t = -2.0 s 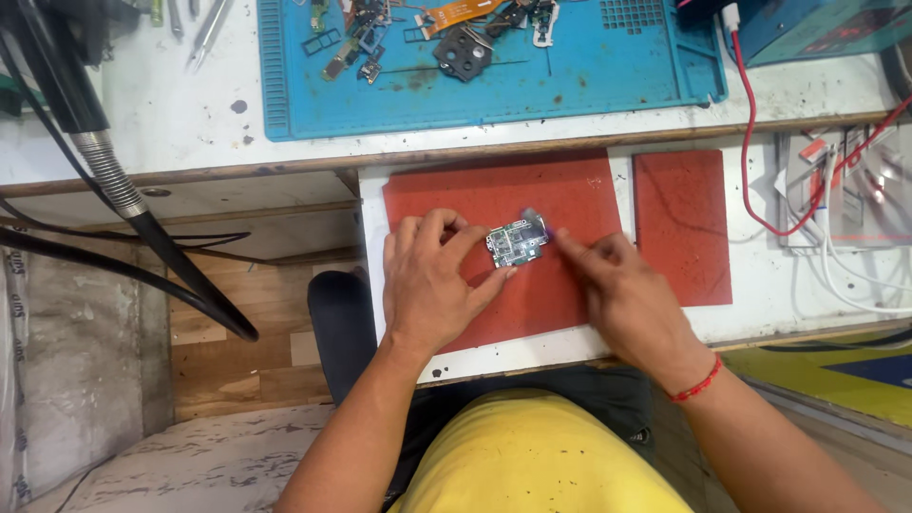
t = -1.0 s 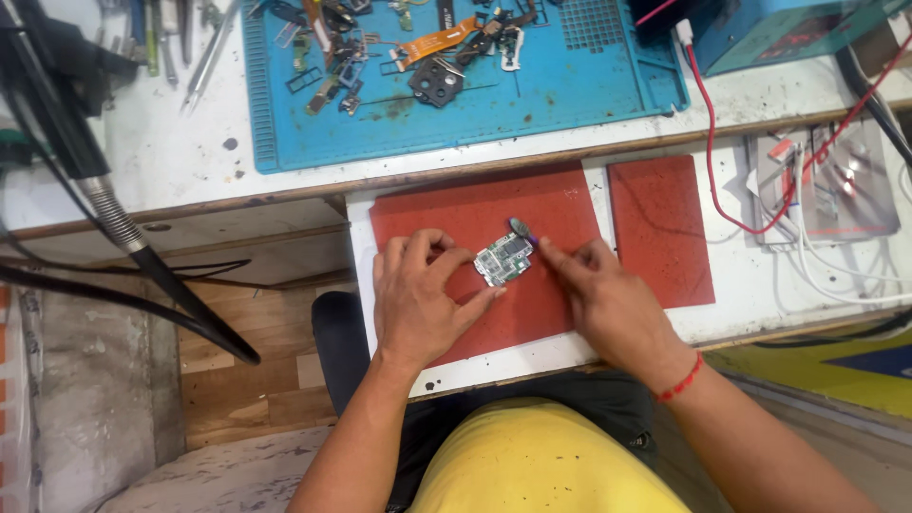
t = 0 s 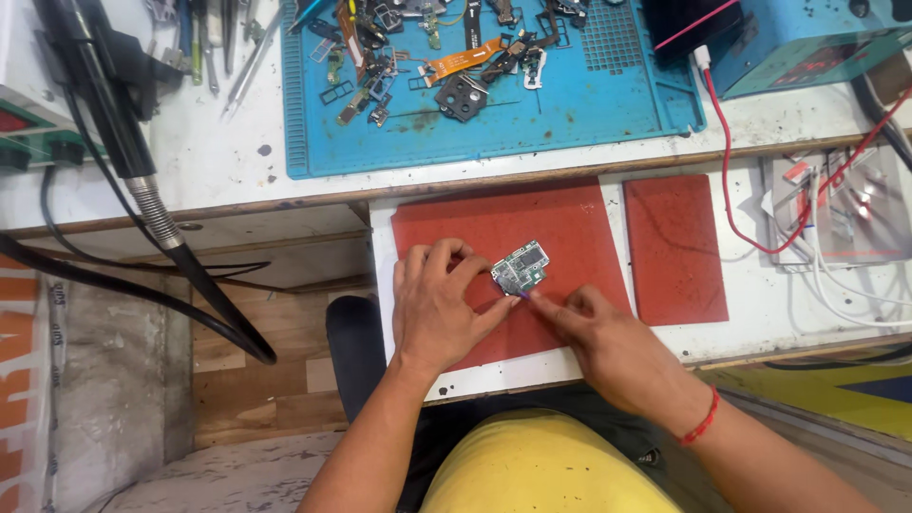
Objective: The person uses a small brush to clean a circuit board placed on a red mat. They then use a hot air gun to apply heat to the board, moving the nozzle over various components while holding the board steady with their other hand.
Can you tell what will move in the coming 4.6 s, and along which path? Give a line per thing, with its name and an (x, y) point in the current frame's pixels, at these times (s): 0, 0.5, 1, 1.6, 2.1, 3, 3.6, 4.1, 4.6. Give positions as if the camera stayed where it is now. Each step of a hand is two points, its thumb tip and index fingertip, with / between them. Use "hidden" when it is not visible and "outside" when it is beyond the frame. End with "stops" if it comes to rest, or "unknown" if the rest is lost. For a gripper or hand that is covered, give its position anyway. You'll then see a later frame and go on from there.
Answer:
purple and teal toothbrush: (523, 292) (536, 272) (539, 257) (508, 292) (538, 274) (671, 223) stops
black hot air gun with hose: (113, 117) (113, 117) (113, 117) (113, 117) (113, 117) (424, 218) (492, 317) (458, 334) (419, 282)
left hand: (511, 304)/(487, 270) (512, 306)/(488, 271) (515, 305)/(489, 271) (512, 306)/(488, 256) (511, 303)/(483, 262) (400, 254)/(371, 229) (459, 347)/(447, 310) (491, 309)/(490, 289) (454, 261)/(456, 255)
right hand: (577, 324)/(541, 281) (582, 308)/(549, 265) (581, 307)/(550, 264) (575, 329)/(520, 283) (597, 322)/(558, 272) (664, 273)/(649, 243) (535, 333)/(562, 298) (524, 331)/(536, 277) (559, 272)/(539, 238)

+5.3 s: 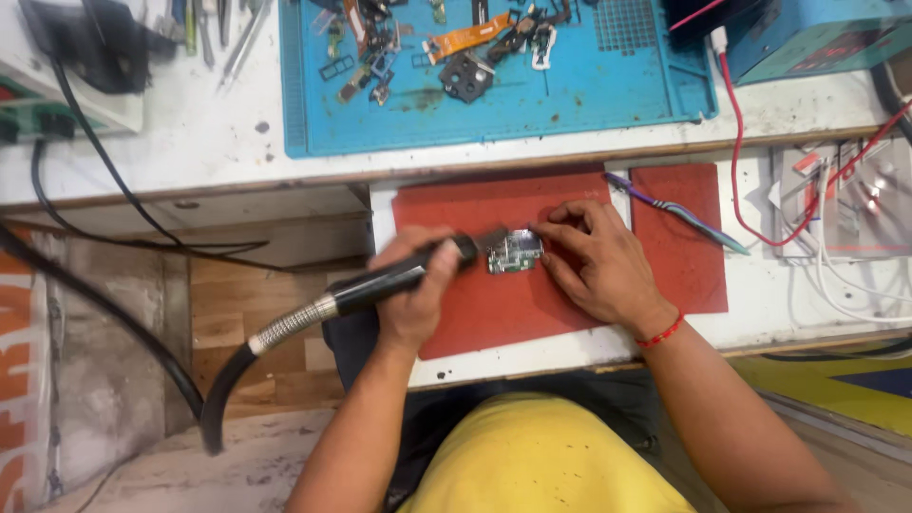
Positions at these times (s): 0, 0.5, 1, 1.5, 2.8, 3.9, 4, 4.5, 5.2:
black hot air gun with hose: (410, 271) (403, 279) (395, 289) (429, 294) (428, 287) (433, 288) (416, 280) (427, 279) (426, 282)
left hand: (458, 254)/(455, 240) (443, 260)/(445, 243) (435, 265)/(438, 255) (459, 246)/(458, 234) (462, 262)/(457, 252) (467, 263)/(460, 249) (462, 255)/(454, 243) (473, 261)/(462, 245) (481, 266)/(468, 247)

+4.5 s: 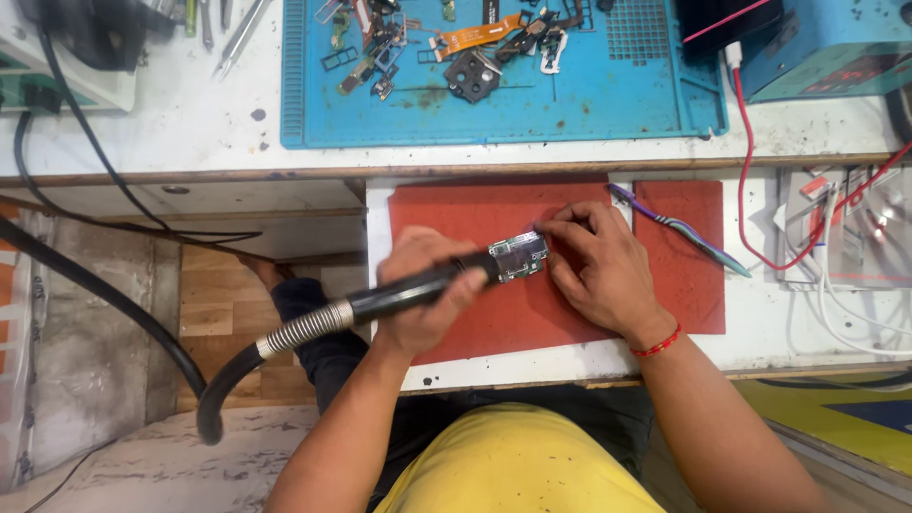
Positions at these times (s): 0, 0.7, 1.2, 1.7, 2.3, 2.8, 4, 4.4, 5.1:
black hot air gun with hose: (428, 285) (427, 288) (416, 280) (425, 290) (410, 271) (432, 290) (432, 296) (423, 292) (422, 289)

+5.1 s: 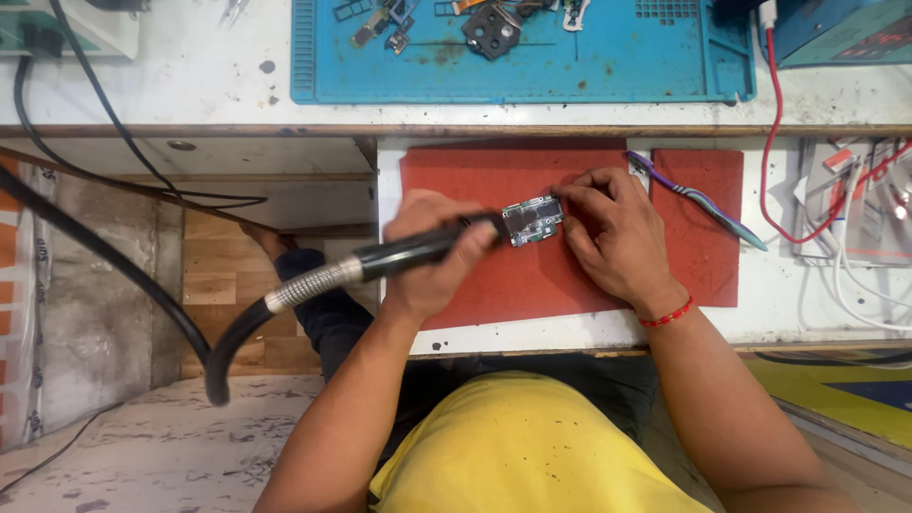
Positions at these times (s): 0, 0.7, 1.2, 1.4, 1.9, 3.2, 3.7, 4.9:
left hand: (488, 224)/(474, 205) (499, 229)/(483, 209) (488, 228)/(480, 212) (486, 226)/(478, 212) (491, 232)/(482, 216) (498, 239)/(487, 221) (495, 235)/(480, 213) (475, 220)/(463, 205)
right hand: (568, 219)/(558, 189) (568, 221)/(558, 191) (567, 227)/(554, 195) (569, 224)/(555, 190) (561, 238)/(555, 188) (568, 229)/(562, 191) stops

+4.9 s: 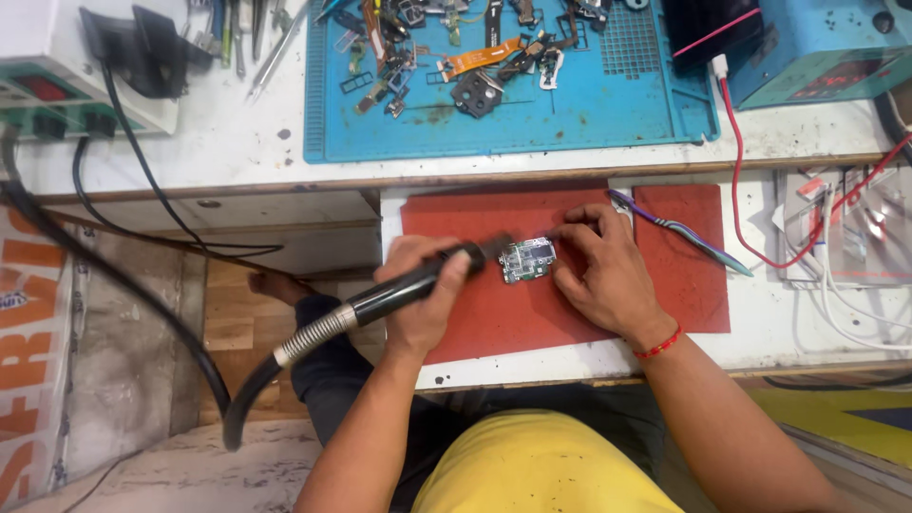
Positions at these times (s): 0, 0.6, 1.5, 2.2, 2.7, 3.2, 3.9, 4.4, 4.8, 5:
black hot air gun with hose: (425, 279) (423, 281) (427, 278) (418, 275) (426, 287) (439, 292) (447, 294) (431, 296) stops
left hand: (468, 258)/(457, 245) (472, 266)/(462, 250) (478, 268)/(466, 250) (468, 264)/(461, 251) (473, 266)/(464, 252) (480, 275)/(474, 261) (490, 275)/(476, 256) (477, 273)/(465, 257) (474, 277)/(468, 263) (475, 278)/(470, 264)

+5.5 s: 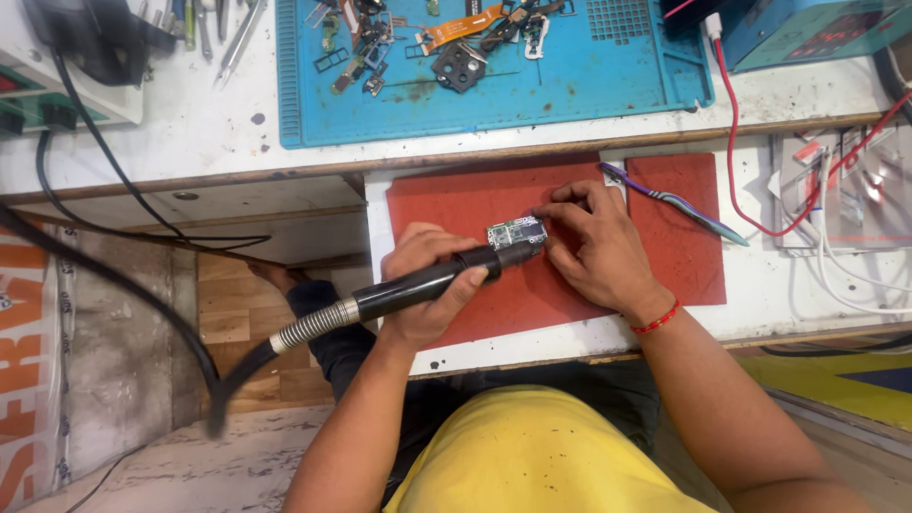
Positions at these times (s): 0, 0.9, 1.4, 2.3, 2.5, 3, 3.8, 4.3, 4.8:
black hot air gun with hose: (435, 281) (423, 283) (423, 281) (424, 282) (421, 277) (434, 277) (419, 266) (420, 280) (429, 284)
left hand: (480, 262)/(471, 245) (465, 256)/(456, 244) (467, 261)/(462, 247) (465, 258)/(460, 244) (461, 251)/(452, 237) (481, 260)/(466, 240) (468, 251)/(458, 235) (463, 255)/(456, 239) (472, 262)/(462, 247)
right hand: (552, 245)/(542, 213) (536, 261)/(536, 214) (561, 253)/(534, 215) (559, 232)/(551, 201) (558, 233)/(548, 205) (553, 247)/(542, 215) stops

